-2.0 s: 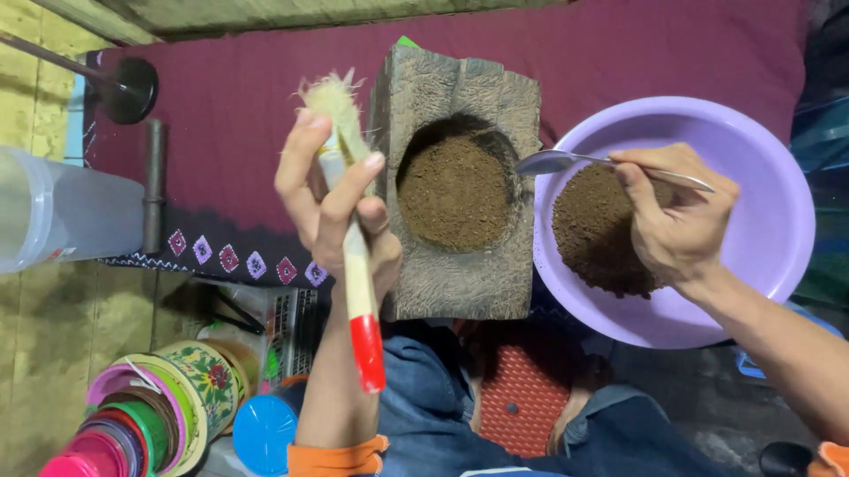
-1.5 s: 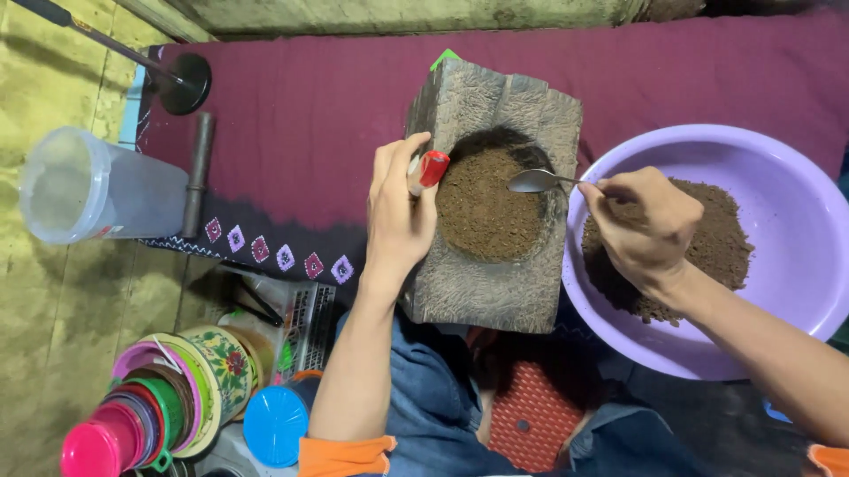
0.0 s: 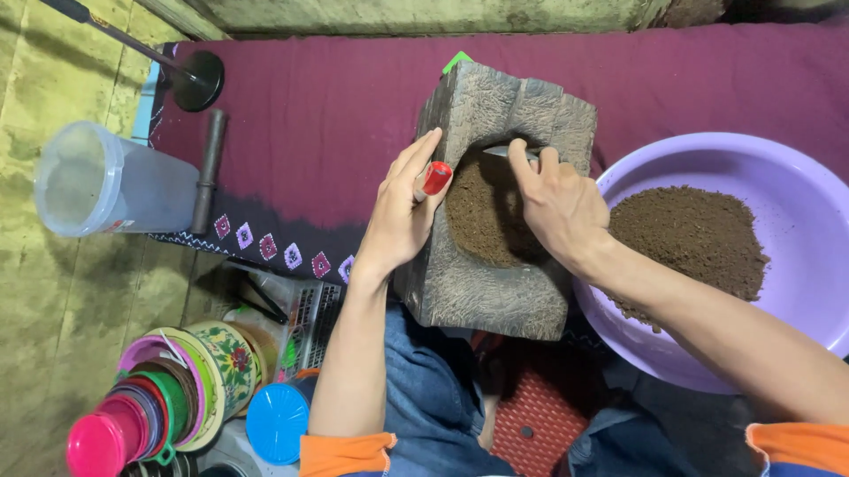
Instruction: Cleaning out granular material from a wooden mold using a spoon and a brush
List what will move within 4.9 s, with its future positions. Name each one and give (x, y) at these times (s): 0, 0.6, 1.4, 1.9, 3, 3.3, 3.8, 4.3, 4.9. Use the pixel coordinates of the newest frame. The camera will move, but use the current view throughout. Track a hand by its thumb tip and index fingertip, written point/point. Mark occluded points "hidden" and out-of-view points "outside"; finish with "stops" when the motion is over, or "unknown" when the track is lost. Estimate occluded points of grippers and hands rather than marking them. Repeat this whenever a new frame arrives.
paintbrush with red-tipped wooden handle: (424, 187) (423, 187) (424, 185) (423, 185) (407, 171) stops
metal spoon: (528, 156) (535, 175) (536, 172) (515, 162) (500, 167) (506, 154) (512, 160) hidden hidden
left hand: (448, 168)/(441, 129) (449, 174)/(441, 130) (448, 172)/(439, 130) (451, 172)/(442, 130) (437, 165)/(432, 130) (438, 162)/(433, 132) (435, 163)/(428, 133) stops
right hand: (539, 162)/(524, 140) (543, 183)/(530, 161) (550, 185)/(531, 161) (528, 170)/(505, 150) (512, 169)/(489, 154) (519, 162)/(497, 144) (520, 170)/(500, 150) (524, 177)/(496, 161) (515, 167)/(484, 149)

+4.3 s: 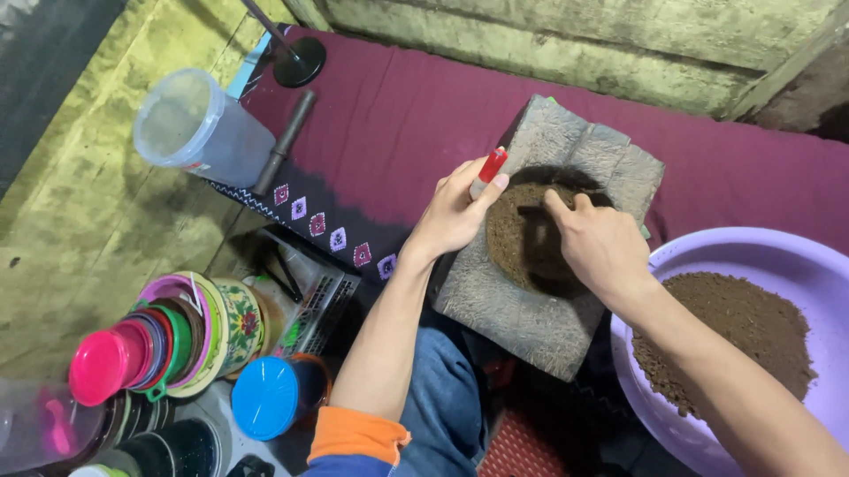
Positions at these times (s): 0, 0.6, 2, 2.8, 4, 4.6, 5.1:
metal spoon: hidden hidden (522, 196) (525, 191) hidden hidden (635, 256)
right hand: (580, 219)/(558, 198) (574, 208)/(549, 185) (557, 207)/(543, 190) (556, 196)/(547, 184) (548, 215)/(535, 207) (551, 225)/(532, 214) (555, 215)/(538, 196)

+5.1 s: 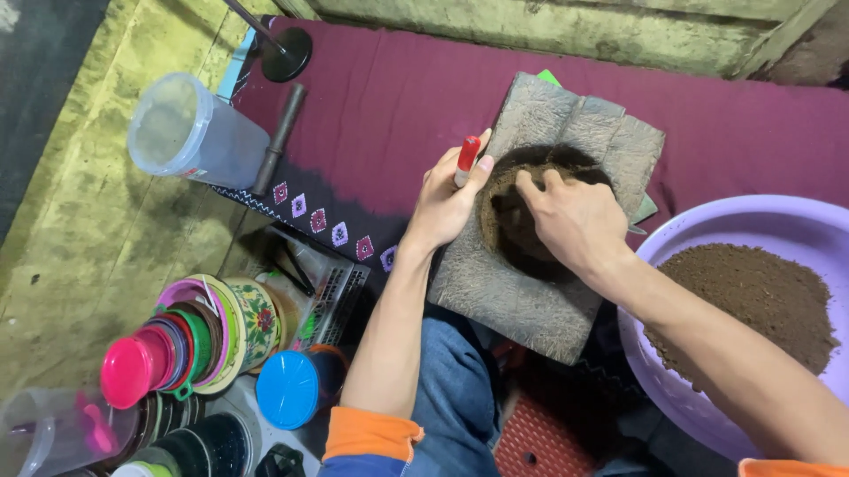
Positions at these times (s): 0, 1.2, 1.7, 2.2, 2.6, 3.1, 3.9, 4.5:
metal spoon: (634, 231) (631, 239) (612, 224) (620, 214) (624, 210) (624, 222) (633, 212) (623, 216)
left hand: (490, 161)/(492, 138) (491, 160)/(495, 141) (491, 161)/(495, 143) (490, 160)/(497, 157) (493, 162)/(498, 154) (491, 162)/(494, 142) (493, 162)/(497, 146) (495, 160)/(499, 152)
right hand: (548, 195)/(530, 175) (545, 223)/(524, 208) (526, 217)/(505, 200) (541, 234)/(510, 223) (539, 224)/(507, 213) (534, 232)/(506, 219) (543, 222)/(525, 223) (539, 198)/(512, 190)

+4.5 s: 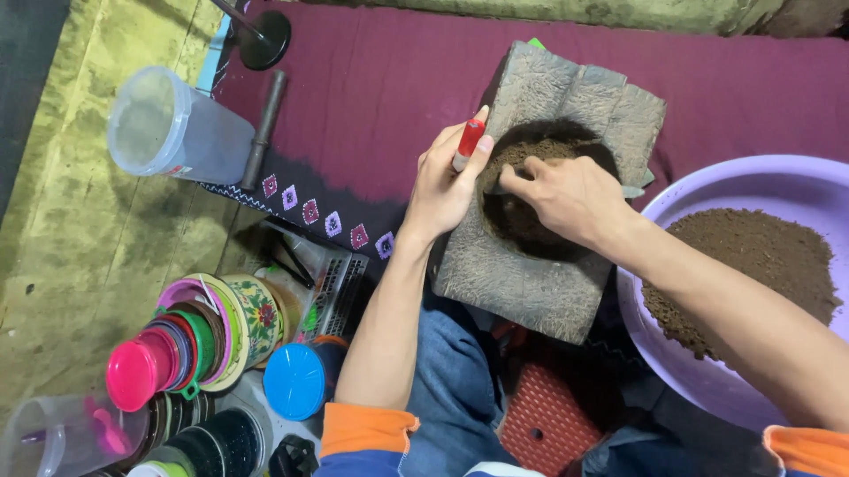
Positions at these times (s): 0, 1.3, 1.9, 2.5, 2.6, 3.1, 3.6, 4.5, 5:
metal spoon: (629, 192) (503, 166) (517, 154) (531, 141) (519, 152) (533, 143) (524, 152) (555, 155) (556, 156)
left hand: (491, 142)/(495, 133) (490, 144)/(495, 126) (489, 146)/(492, 128) (489, 143)/(494, 128) (488, 142)/(491, 121) (488, 143)/(492, 128) (487, 142)/(486, 118) stops
right hand: (539, 178)/(510, 171) (538, 176)/(536, 165) (546, 185)/(546, 170) (567, 152)/(567, 134) (557, 164)/(555, 144) (567, 156)/(572, 136) (561, 160)/(558, 153) (569, 160)/(564, 140) (571, 167)/(569, 148)

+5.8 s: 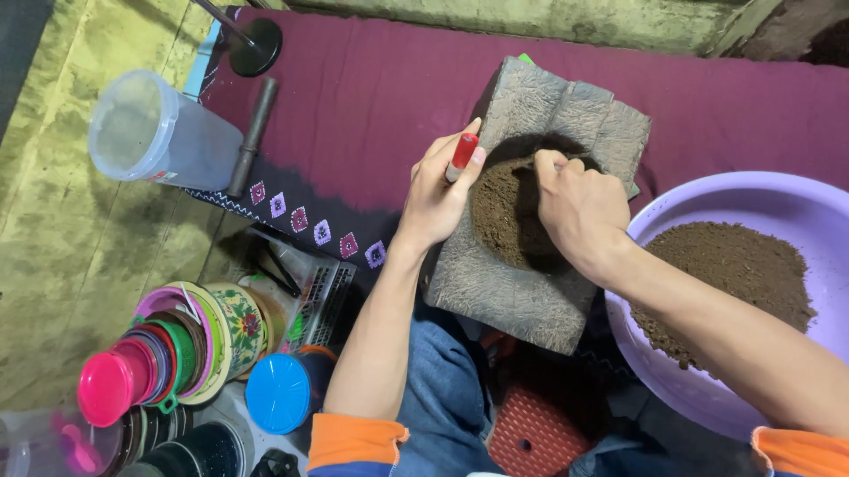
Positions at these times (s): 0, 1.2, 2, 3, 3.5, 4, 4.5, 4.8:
paintbrush with red-tipped wooden handle: (456, 166) (468, 164) (467, 165) (465, 165) (465, 167) (466, 168) (475, 169) (475, 169)
metal spoon: hidden (571, 154) (560, 152) (550, 155) (558, 153) (557, 162) (565, 159) (557, 155)
left hand: (482, 154)/(485, 132) (477, 172)/(474, 119) (482, 164)/(480, 118) (486, 159)/(483, 119) (482, 166)/(481, 121) (478, 168)/(478, 121) (478, 176)/(477, 122) (476, 178)/(473, 124)
right hand: (568, 178)/(571, 160) (570, 172)/(584, 168) (563, 172)/(575, 175) (564, 179)/(573, 175) (579, 171)/(583, 168) (578, 171)/(584, 176) (592, 177)/(591, 175) (596, 173)/(591, 173)

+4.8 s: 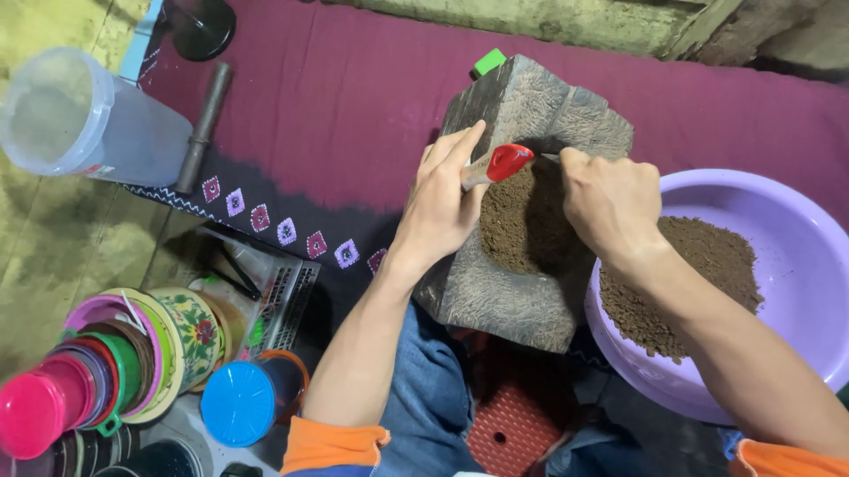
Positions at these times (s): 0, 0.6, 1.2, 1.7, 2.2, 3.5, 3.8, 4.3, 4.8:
metal spoon: (554, 158) hidden hidden (578, 193) (567, 164) (525, 186) (512, 174) (526, 163) (535, 170)
right hand: (594, 177)/(586, 176) (585, 174)/(578, 171) (586, 166)/(595, 176) (588, 211)/(590, 194) (588, 198)/(585, 172) (553, 190)/(541, 185) (540, 185)/(526, 181) (553, 180)/(542, 171) (566, 185)/(552, 175)

